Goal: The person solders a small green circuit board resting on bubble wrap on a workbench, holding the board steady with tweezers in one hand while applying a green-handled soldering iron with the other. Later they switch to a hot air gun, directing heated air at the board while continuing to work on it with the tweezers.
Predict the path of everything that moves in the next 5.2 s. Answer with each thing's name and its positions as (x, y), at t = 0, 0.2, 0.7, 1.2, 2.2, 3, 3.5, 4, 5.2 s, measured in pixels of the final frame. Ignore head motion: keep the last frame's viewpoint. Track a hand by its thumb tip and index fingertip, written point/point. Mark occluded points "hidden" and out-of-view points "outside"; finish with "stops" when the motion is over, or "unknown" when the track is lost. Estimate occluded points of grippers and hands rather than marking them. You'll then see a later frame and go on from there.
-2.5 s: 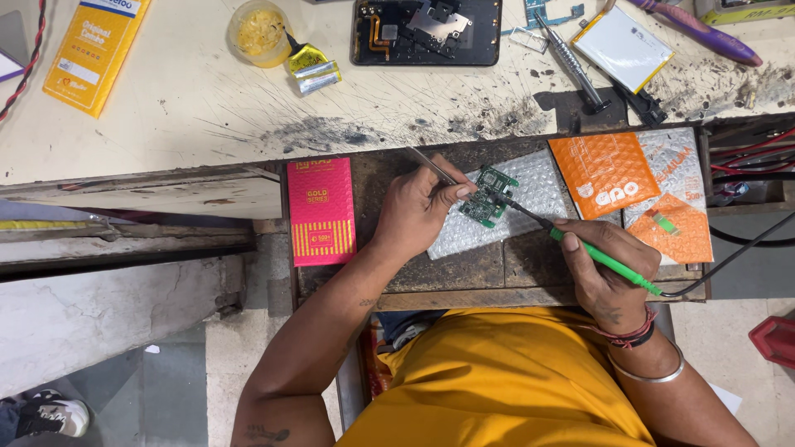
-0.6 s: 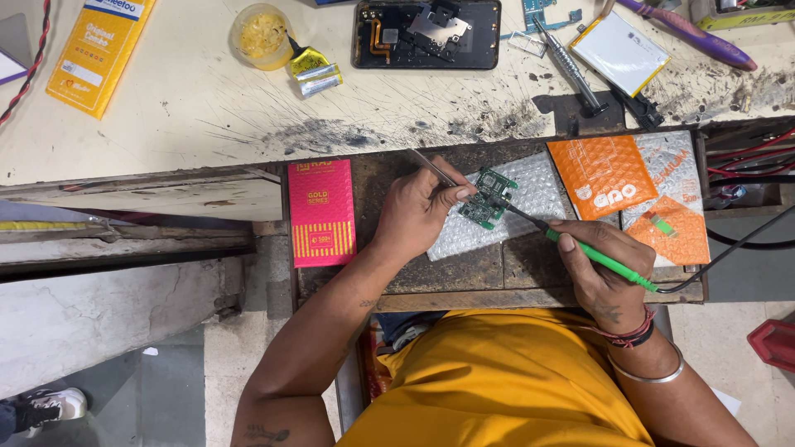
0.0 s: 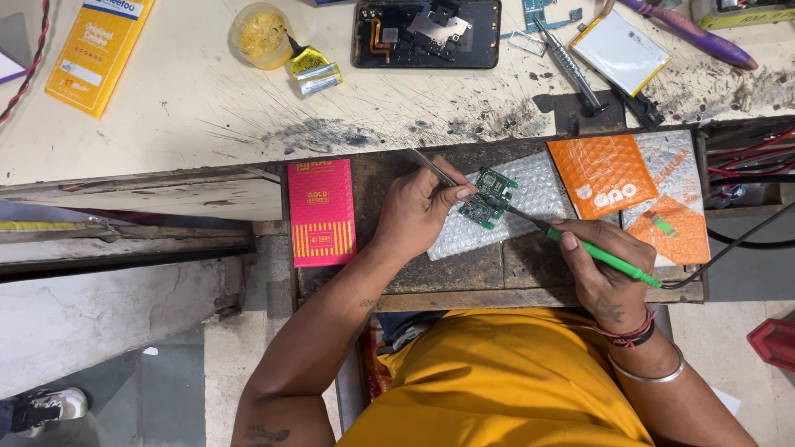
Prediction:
green-handled soldering iron: (576, 243) (575, 246) (574, 247) (571, 246) (558, 257) stops
right hand: (564, 232)/(562, 226) (564, 233)/(561, 227) (563, 235)/(558, 228) (559, 235)/(557, 226) (546, 245)/(541, 233) (549, 242)/(546, 231) stops

